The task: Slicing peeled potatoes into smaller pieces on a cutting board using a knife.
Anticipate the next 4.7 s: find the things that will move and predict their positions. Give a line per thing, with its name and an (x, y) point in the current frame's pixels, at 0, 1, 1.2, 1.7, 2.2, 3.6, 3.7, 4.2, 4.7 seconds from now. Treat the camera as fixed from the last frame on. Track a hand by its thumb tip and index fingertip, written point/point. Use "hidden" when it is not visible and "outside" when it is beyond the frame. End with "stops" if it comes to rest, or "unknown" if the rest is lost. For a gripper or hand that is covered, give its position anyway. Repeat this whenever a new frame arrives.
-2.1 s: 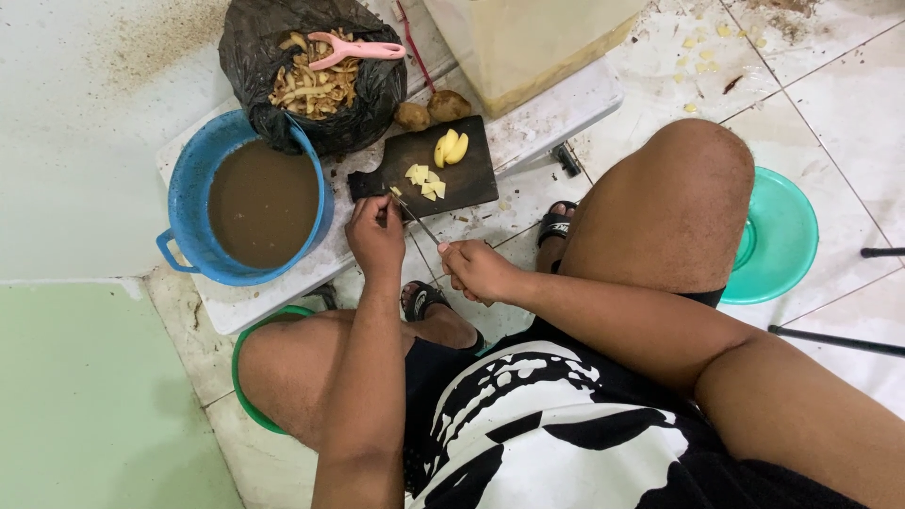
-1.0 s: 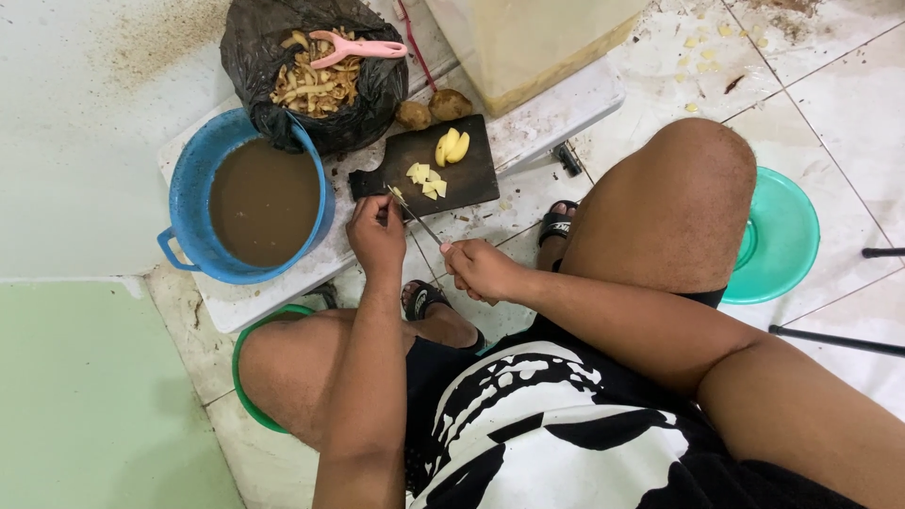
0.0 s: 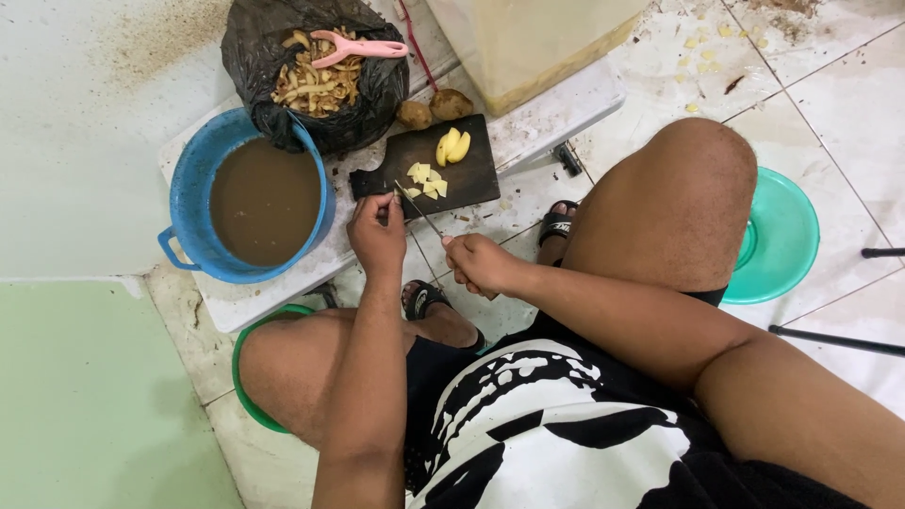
kitchen knife: (424, 215) (417, 214) (424, 214) (420, 219) (418, 216) (466, 166) (462, 159) (465, 141) (460, 138)
peeled potato wedge: (461, 148) (461, 148) (461, 148) (461, 148) (461, 148) (461, 148) (461, 148) (461, 148) (460, 171)
left hand: (396, 202)/(395, 200) (393, 203)/(395, 201) (394, 202)/(395, 199) (393, 205)/(396, 203) (391, 203)/(394, 199) (417, 206)/(390, 187) (416, 203)/(405, 194) (437, 173)/(430, 144) (429, 151)/(423, 144)
right hand: (454, 241)/(451, 268) (447, 239)/(445, 265) (452, 240)/(452, 267) (454, 249)/(453, 274) (448, 244)/(447, 267) (492, 207)/(501, 202) (489, 200)/(498, 200) (487, 181)/(493, 192) (483, 179)/(487, 192)

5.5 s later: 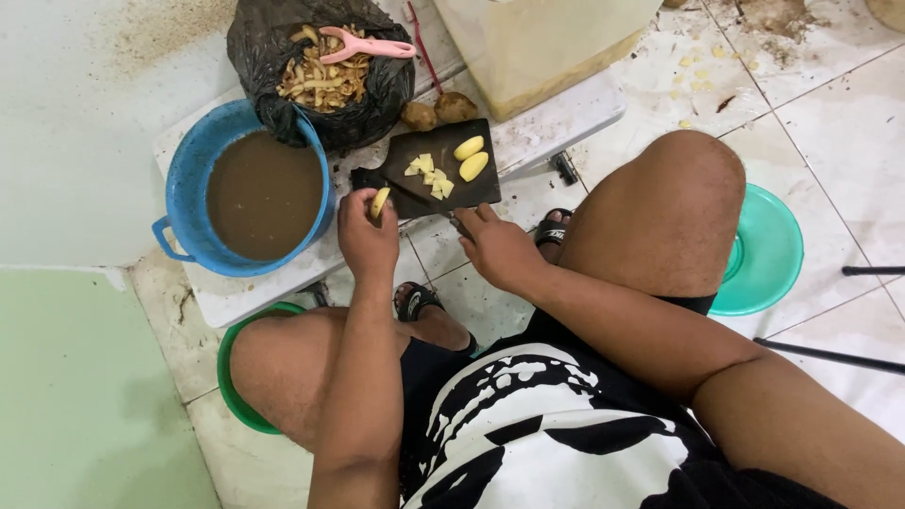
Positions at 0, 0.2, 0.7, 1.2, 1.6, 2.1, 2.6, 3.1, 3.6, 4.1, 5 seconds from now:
kitchen knife: (436, 208) (439, 183) (442, 187) (448, 194) (435, 217) (439, 204) (437, 215) (438, 223) stops
peeled potato wedge: (379, 202) (392, 202) (398, 203) (410, 186) (413, 183) (419, 186) (416, 182) (427, 182) (422, 184) (417, 187) (427, 185)
left hand: (387, 207)/(376, 196) (401, 205)/(391, 195) (406, 203)/(398, 196) (412, 198)/(408, 185) (407, 197)/(404, 186) (412, 204)/(407, 184) (409, 196)/(404, 179) (407, 203)/(406, 184) stops
right hand: (465, 239)/(459, 211) (476, 225)/(469, 197) (475, 229)/(474, 198) (469, 233)/(461, 249) (459, 248)/(457, 270) (460, 235)/(458, 261) (458, 244)/(457, 270) (464, 254)/(458, 277) stops

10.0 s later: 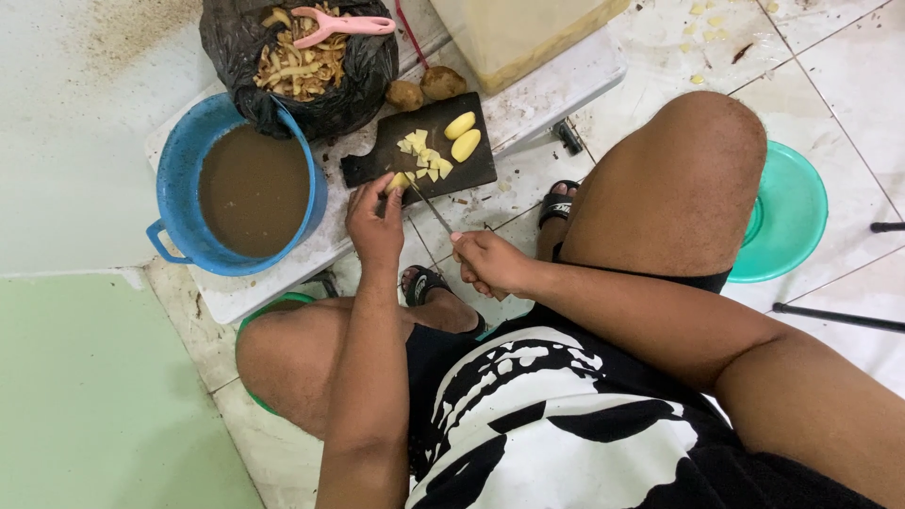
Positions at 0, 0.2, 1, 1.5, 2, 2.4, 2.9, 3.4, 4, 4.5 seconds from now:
kitchen knife: (434, 209) (429, 212) (422, 202) (425, 203) (425, 201) (439, 198) (434, 178) (450, 177) (424, 196) (423, 210)
left hand: (398, 188)/(392, 177) (399, 187)/(392, 178) (398, 189)/(391, 178) (395, 187)/(390, 178) (396, 187)/(389, 178) (395, 188)/(389, 178) (422, 192)/(420, 190) (422, 191)/(425, 166) (397, 188)/(389, 176) (392, 191)/(388, 179)
right hand: (464, 239)/(458, 261) (459, 243)/(455, 265) (448, 231)/(446, 253) (449, 229)/(448, 250) (449, 223)/(450, 245) (457, 217)/(462, 240) (455, 208)/(466, 223) (474, 211)/(482, 199) (450, 228)/(454, 253) (455, 241)/(453, 265)

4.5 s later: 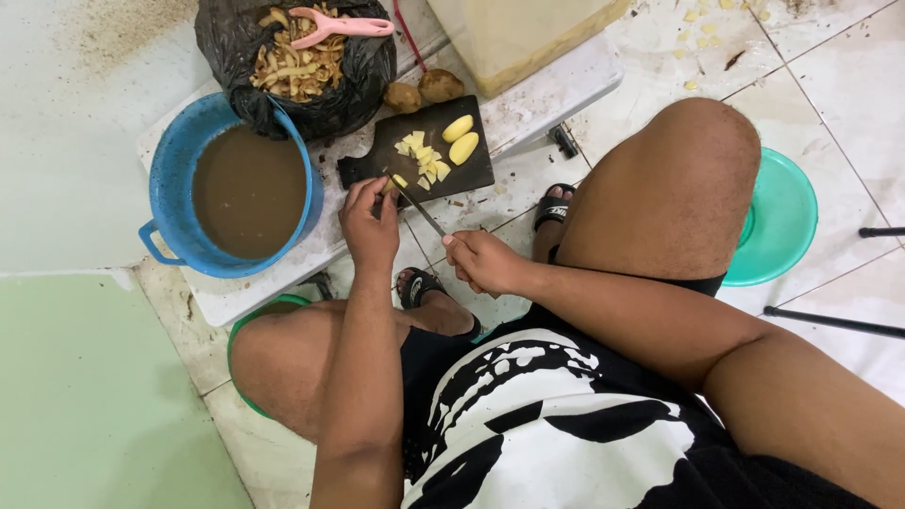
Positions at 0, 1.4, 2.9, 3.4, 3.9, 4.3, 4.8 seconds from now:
right hand: (455, 243)/(452, 267) (453, 233)/(453, 263) (446, 225)/(447, 258) (441, 222)/(441, 249) (449, 227)/(451, 254) (450, 229)/(449, 257) (441, 223)/(441, 249)

